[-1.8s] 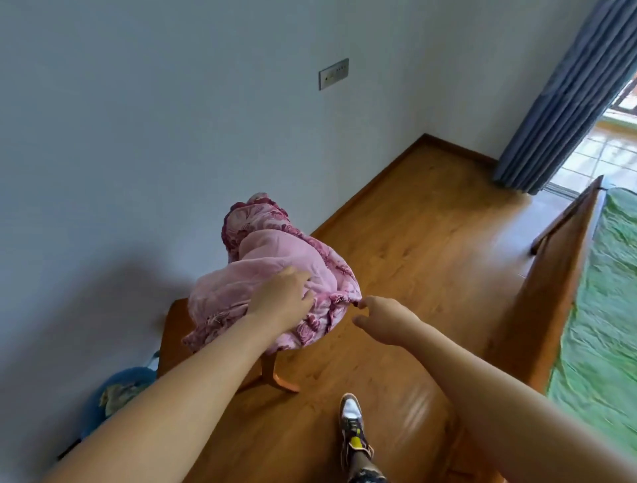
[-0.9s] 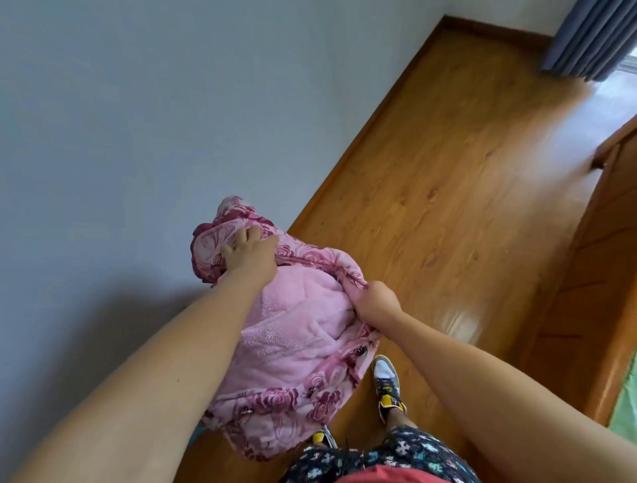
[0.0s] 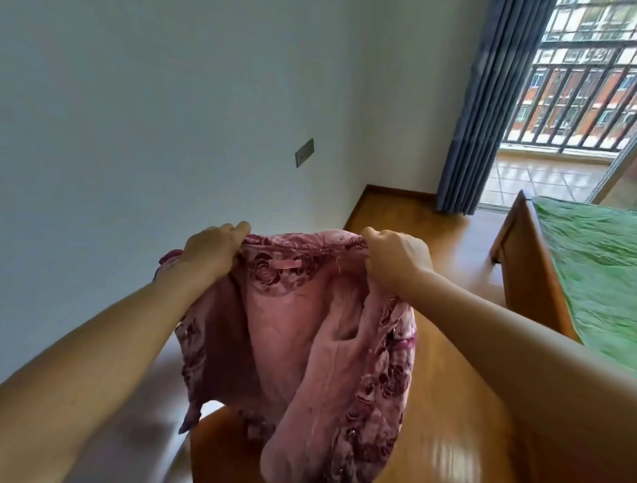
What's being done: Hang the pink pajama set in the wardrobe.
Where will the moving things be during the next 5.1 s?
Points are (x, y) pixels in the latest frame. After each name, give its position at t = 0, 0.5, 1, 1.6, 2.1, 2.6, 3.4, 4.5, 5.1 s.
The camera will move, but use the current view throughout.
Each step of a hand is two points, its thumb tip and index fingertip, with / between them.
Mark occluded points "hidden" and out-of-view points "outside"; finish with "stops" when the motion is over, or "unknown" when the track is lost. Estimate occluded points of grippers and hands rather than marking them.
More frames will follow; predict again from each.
pink floral pajama jacket: (299, 344) (316, 366) outside outside outside hidden hidden hidden hidden
left hand: (236, 255)/(241, 234) (213, 227)/(219, 215) (223, 182)/(265, 119) outside outside unknown
right hand: (374, 250)/(369, 239) (456, 222)/(448, 211) outside unknown

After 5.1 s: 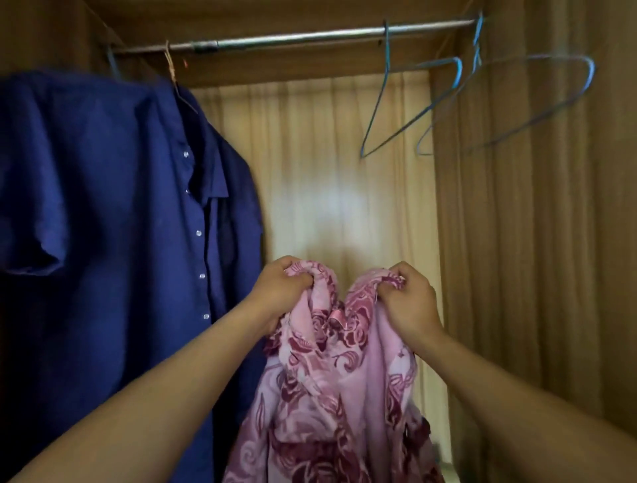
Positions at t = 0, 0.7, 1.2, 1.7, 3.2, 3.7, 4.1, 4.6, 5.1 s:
pink floral pajama jacket: (336, 383) (345, 234) (337, 369) (310, 451) hidden hidden (303, 443) (318, 479) (346, 446)
blue wire hanger: (403, 95) (403, 95) (403, 95) hidden (406, 85) (383, 129) (321, 258) (264, 357) (289, 362)
left hand: (306, 280)/(310, 275) (258, 148)/(252, 151) (259, 297)/(262, 276) (259, 411)/(256, 388) (296, 174)/(294, 142) (303, 173)/(297, 157) (298, 233)/(296, 248) (273, 322)/(274, 331) (306, 321)/(308, 323)
right hand: (384, 288)/(384, 289) (403, 172)/(408, 172) (383, 296)/(385, 301) (351, 392)/(351, 398) outside (482, 31)/(461, 48) (423, 191)/(396, 197) (372, 409)/(378, 379) (370, 305)/(365, 308)

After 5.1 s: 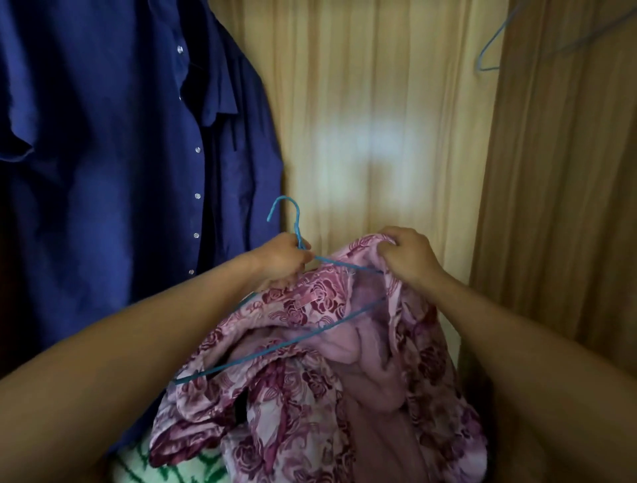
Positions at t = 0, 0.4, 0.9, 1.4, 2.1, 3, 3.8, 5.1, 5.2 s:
pink floral pajama jacket: (328, 378) (332, 371) (333, 381) (310, 383) (308, 345) (305, 236) (331, 218) (224, 97) (217, 88)
blue wire hanger: (294, 294) (316, 285) (315, 281) (323, 286) (334, 257) (368, 72) (336, 63) outside outside
left hand: (310, 254)/(312, 256) (321, 249)/(325, 254) (330, 259)/(332, 259) (239, 314)/(251, 312) (244, 213)/(247, 222) (291, 67)/(294, 69) (289, 123)/(291, 97) outside outside
right hand: (383, 245)/(378, 248) (405, 219)/(392, 213) (349, 293)/(354, 239) (363, 281)/(362, 255) (377, 263)/(383, 238) (428, 106)/(447, 79) (362, 124)/(371, 103) (276, 43)/(283, 39) (273, 33)/(278, 27)

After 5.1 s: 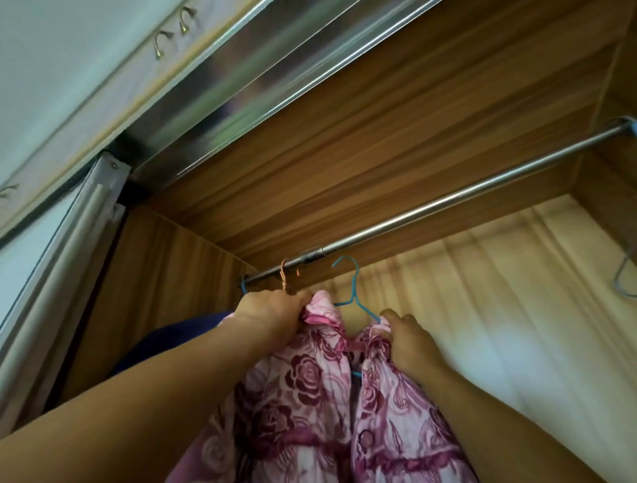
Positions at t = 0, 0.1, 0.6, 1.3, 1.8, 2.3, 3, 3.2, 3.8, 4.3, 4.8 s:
pink floral pajama jacket: (333, 403) (326, 393) (307, 387) (334, 442) (324, 465) outside outside outside hidden hidden hidden
blue wire hanger: (354, 301) (347, 293) (328, 273) (340, 287) (347, 301) (347, 301) hidden hidden hidden hidden hidden
left hand: (301, 312)/(310, 294) (290, 303)/(302, 284) (279, 281)/(290, 261) (315, 316)/(318, 301) (336, 420)/(345, 375) outside unknown
right hand: (376, 329)/(381, 322) (371, 320)/(374, 313) (356, 297)/(353, 285) (389, 327)/(393, 320) (387, 405)/(390, 335) outside unknown

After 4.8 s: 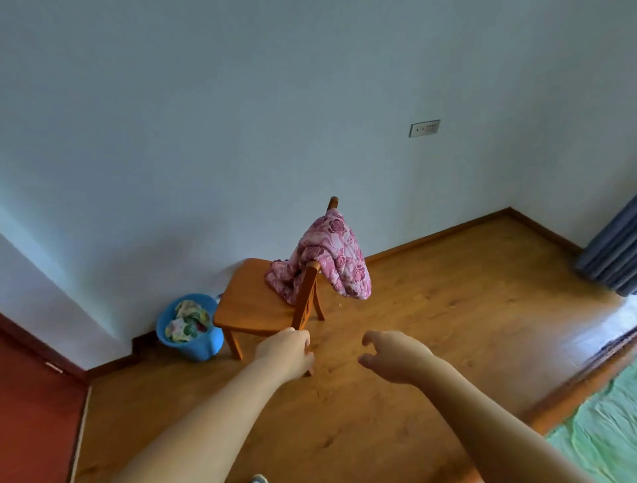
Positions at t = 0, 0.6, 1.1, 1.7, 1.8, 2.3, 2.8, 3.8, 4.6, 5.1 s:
pink floral pajama pants: (326, 257) (326, 257) (330, 260) (338, 262) (335, 257) (317, 233) (312, 218) (364, 118) (542, 137) outside
left hand: (314, 349)/(310, 342) (281, 259)/(282, 249) (338, 242)/(351, 221) (335, 224)/(341, 218) (324, 219)/(331, 216) (307, 187)/(311, 193) (309, 181)/(312, 177) outside outside outside
right hand: (358, 353)/(363, 341) (320, 263)/(326, 258) (358, 260)/(364, 255) (371, 262)/(388, 257) (369, 243)/(387, 242) (346, 187)/(341, 180) (324, 172)/(320, 166) (503, 42)/(489, 32) outside unknown

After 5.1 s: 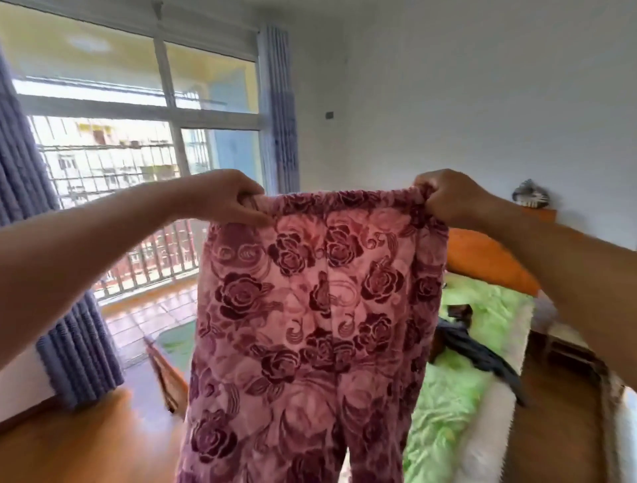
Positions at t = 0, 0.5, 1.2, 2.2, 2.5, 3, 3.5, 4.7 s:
pink floral pajama pants: (314, 334) (402, 343) (584, 329) outside outside outside outside outside
left hand: (271, 223)/(257, 219) (352, 251)/(350, 245) (502, 203)/(470, 210) outside outside outside outside outside
right hand: (434, 205)/(422, 206) (572, 231)/(554, 232) outside outside outside outside outside unknown

